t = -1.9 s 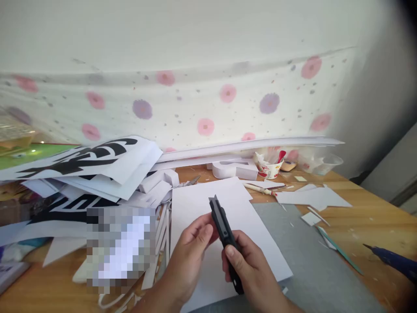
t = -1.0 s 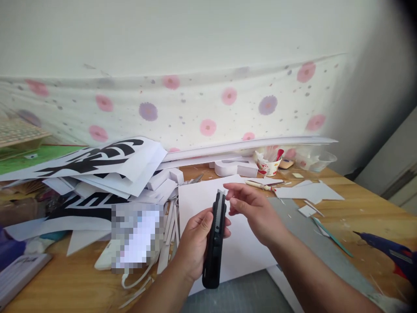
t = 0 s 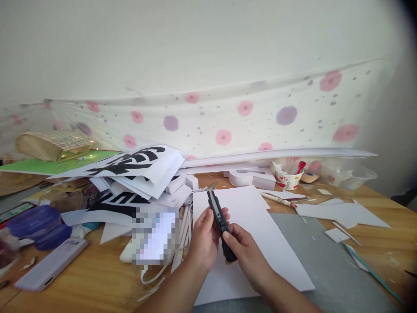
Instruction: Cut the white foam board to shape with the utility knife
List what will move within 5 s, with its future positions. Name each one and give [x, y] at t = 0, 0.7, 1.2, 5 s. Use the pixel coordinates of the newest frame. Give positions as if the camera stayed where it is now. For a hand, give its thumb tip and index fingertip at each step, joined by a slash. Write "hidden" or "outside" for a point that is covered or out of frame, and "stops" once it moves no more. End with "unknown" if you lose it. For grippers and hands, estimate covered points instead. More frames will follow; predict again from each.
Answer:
black utility knife: [222, 224] [219, 223] [74, 211] hidden
left hand: [213, 208]/[218, 205] [221, 219]/[226, 217] [72, 203]/[89, 201] unknown
right hand: [223, 230]/[224, 239] [223, 230]/[222, 237] [223, 236]/[220, 237] [220, 246]/[219, 250]

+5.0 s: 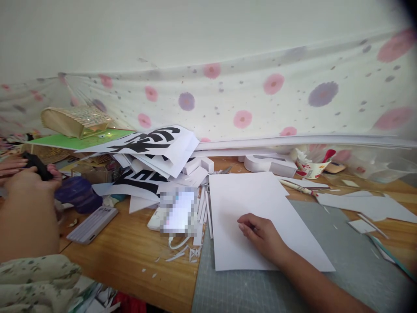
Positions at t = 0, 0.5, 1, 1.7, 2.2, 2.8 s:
large white foam board: [259, 217] [259, 217] [256, 220] [285, 256] [275, 252] [286, 250]
right hand: [241, 224]/[239, 228] [242, 228]/[238, 229] [291, 215]/[287, 209] [347, 258]/[340, 244] [352, 263]/[343, 253] [399, 260]/[363, 247]

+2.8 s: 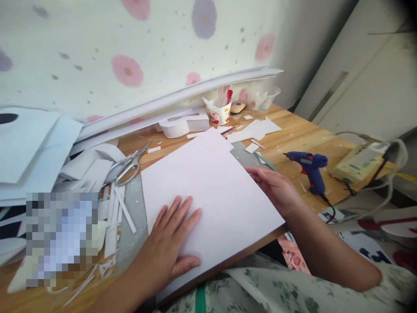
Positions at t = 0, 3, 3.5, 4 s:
large white foam board: [205, 202] [191, 198] [191, 198] [200, 207]
gray-handled scissors: [131, 163] [246, 131] [241, 125] [249, 133]
right hand: [256, 171]/[243, 171] [242, 138]/[244, 137] [240, 135]/[244, 131] [216, 176]/[213, 164]

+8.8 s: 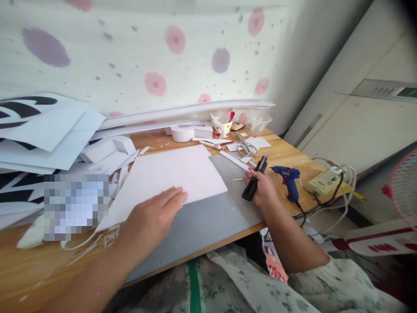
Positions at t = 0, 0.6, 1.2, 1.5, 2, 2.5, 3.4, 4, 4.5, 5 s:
black utility knife: [255, 178] [254, 209] [251, 193] [250, 185] [247, 177] [246, 181] [247, 181] [248, 180] [248, 178] [250, 177]
large white foam board: [166, 181] [170, 189] [174, 185] stops
left hand: [178, 207]/[186, 196] [186, 216]/[204, 210] [195, 212]/[209, 207] [199, 212]/[209, 207] [203, 216]/[212, 209] [204, 215]/[214, 209] [201, 212]/[212, 208] [203, 217]/[214, 213] stops
right hand: [247, 171]/[251, 170] [249, 188]/[244, 180] unknown

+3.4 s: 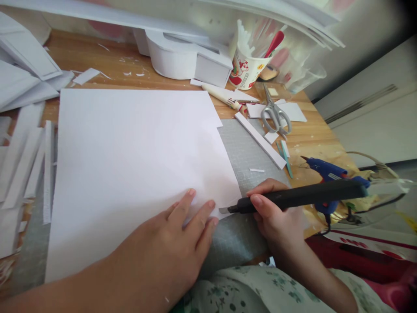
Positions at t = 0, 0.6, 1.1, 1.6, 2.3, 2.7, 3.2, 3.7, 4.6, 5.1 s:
black utility knife: [296, 197] [296, 194] [298, 191] [299, 186] [300, 177] [299, 165] [286, 157] [284, 153] [291, 196] [292, 198]
left hand: [196, 239]/[213, 221] [197, 243]/[215, 228] [199, 241]/[214, 229] [198, 243]/[213, 228] [195, 239]/[214, 227] [196, 242]/[213, 230] [189, 239]/[210, 228] [195, 241]/[211, 228] [197, 236]/[210, 224] [196, 236]/[210, 223]
right hand: [250, 194]/[251, 198] [253, 190]/[255, 196] [253, 190]/[255, 194] [257, 187]/[258, 191] [261, 180]/[262, 185] [256, 177]/[260, 180] [255, 168]/[257, 171] [256, 163]/[258, 167] [247, 193]/[252, 199] [243, 197]/[250, 201]

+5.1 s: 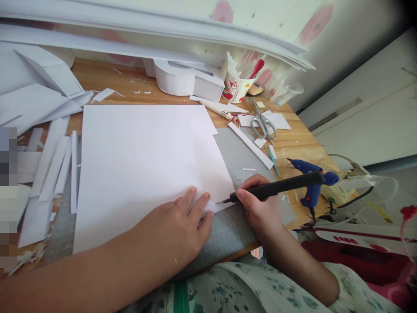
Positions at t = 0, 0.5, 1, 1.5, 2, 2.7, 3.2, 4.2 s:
black utility knife: [274, 188] [278, 184] [280, 171] [272, 163] [267, 155] [286, 166] [276, 162] [294, 189]
left hand: [198, 226]/[209, 215] [197, 228]/[207, 217] [199, 226]/[208, 216] [199, 221]/[209, 217] [202, 224]/[208, 216] [195, 226]/[208, 217] [190, 225]/[208, 217] [187, 210]/[202, 205]
right hand: [236, 190]/[242, 194] [241, 186]/[248, 190] [245, 181]/[252, 181] [245, 175]/[249, 174] [245, 170]/[247, 168] [262, 169]/[266, 173] [246, 170]/[252, 173] [259, 188]/[263, 185]

